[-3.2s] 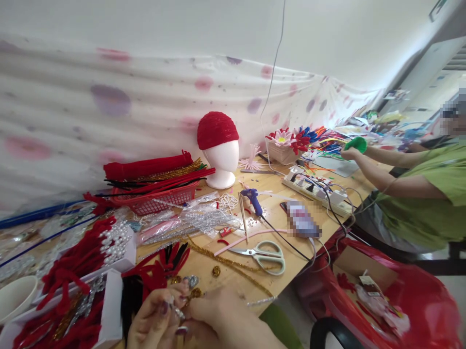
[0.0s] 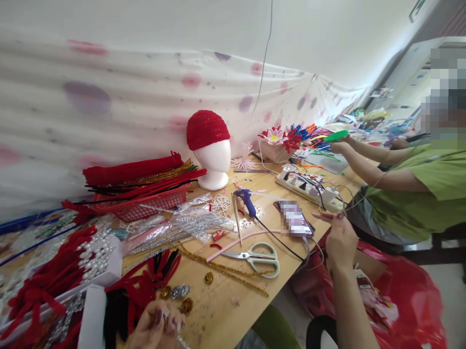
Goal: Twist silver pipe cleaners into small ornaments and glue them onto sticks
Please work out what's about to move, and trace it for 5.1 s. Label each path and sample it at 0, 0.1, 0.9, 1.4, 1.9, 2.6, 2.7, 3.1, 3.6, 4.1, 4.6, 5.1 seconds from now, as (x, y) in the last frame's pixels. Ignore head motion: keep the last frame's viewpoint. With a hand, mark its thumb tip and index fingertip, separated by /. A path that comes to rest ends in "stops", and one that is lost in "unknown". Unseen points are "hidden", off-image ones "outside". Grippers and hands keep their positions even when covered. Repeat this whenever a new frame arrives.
silver pipe cleaner: hidden hidden (196, 318) (242, 303) (187, 324) (178, 331) (179, 334) (180, 334) (169, 327) (189, 332) (184, 307) (191, 318)
right hand: (335, 215)/(318, 217) (327, 218)/(317, 218) (202, 308)/(209, 319) (178, 311)/(181, 331) (204, 316)/(208, 319) (190, 327)/(194, 340) (194, 330)/(199, 340) (204, 325)/(198, 334) (178, 339)/outside (207, 313)/(204, 334) (197, 304)/(187, 317) (208, 313)/(215, 324)

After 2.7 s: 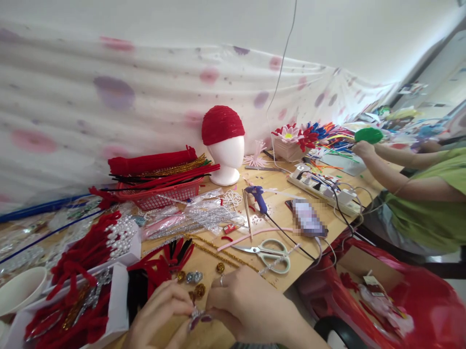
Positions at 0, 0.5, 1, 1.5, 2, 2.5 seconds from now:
silver pipe cleaner: (197, 313) (198, 313) (189, 305) (207, 312) (201, 290) (207, 301)
left hand: (190, 312)/(195, 319) (189, 307)/(188, 325) (180, 299)/(183, 312) (191, 308)/(195, 325) (191, 283)/(195, 291) (199, 296)/(204, 307)
right hand: (210, 312)/(214, 321) (219, 308)/(214, 315) (196, 317)/(189, 328) (224, 297)/(220, 315) (213, 289)/(203, 299) (223, 298)/(229, 309)

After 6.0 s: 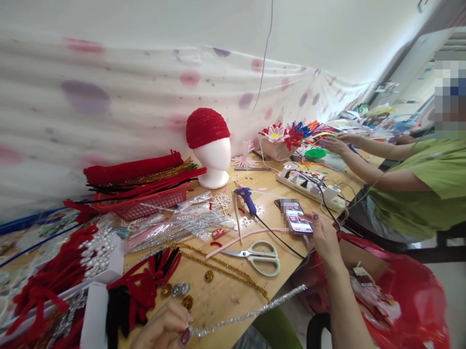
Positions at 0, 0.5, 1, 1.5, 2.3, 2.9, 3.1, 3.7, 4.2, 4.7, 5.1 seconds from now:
silver pipe cleaner: hidden hidden (181, 318) (183, 308) (179, 341) (176, 315) (183, 324) (186, 333) (181, 311) (189, 337) (182, 320)
right hand: (315, 215)/(302, 216) (301, 243)/(293, 233) (187, 321)/(189, 330) (184, 315)/(172, 322) (195, 337)/(191, 346) (184, 329)/(178, 348) (196, 335)/outside (191, 333)/outside (178, 312)/(170, 330) (197, 336)/(195, 347) (187, 326)/(190, 334)

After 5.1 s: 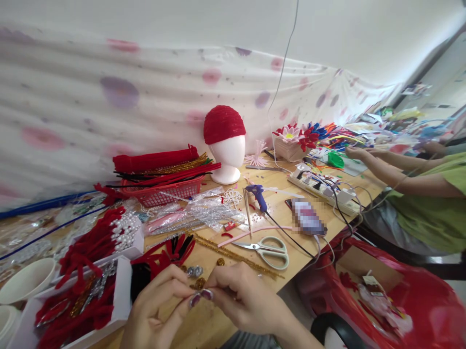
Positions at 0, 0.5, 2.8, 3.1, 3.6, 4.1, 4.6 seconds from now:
silver pipe cleaner: (202, 293) (191, 281) (207, 293) (196, 275) (200, 277) (213, 305) (196, 279)
left hand: (192, 292)/(191, 311) (189, 282)/(188, 289) unknown
right hand: (206, 298)/(209, 306) (189, 289)/(194, 295) (211, 297)/(208, 303) (197, 283)/(195, 288) (208, 282)/(201, 289) (221, 301)/(218, 310) (201, 286)/(197, 298)

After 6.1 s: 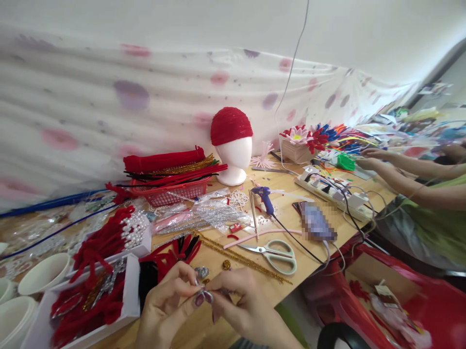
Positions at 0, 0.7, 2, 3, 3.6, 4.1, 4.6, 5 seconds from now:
silver pipe cleaner: (203, 292) (205, 293) (210, 296) (208, 285) (205, 281) (205, 284) (216, 299) (203, 275)
left hand: (200, 292)/(197, 306) (194, 293)/(203, 302) (199, 291)/(199, 311) (205, 278)/(206, 296) (200, 274)/(201, 295) (202, 274)/(200, 301) (211, 285)/(207, 310) (199, 271)/(199, 287)
right hand: (205, 300)/(199, 309) (215, 296)/(207, 307) (218, 296)/(209, 308) (207, 287)/(213, 297) (201, 287)/(208, 304) (204, 288)/(211, 303) (211, 300)/(223, 307) (202, 273)/(209, 296)

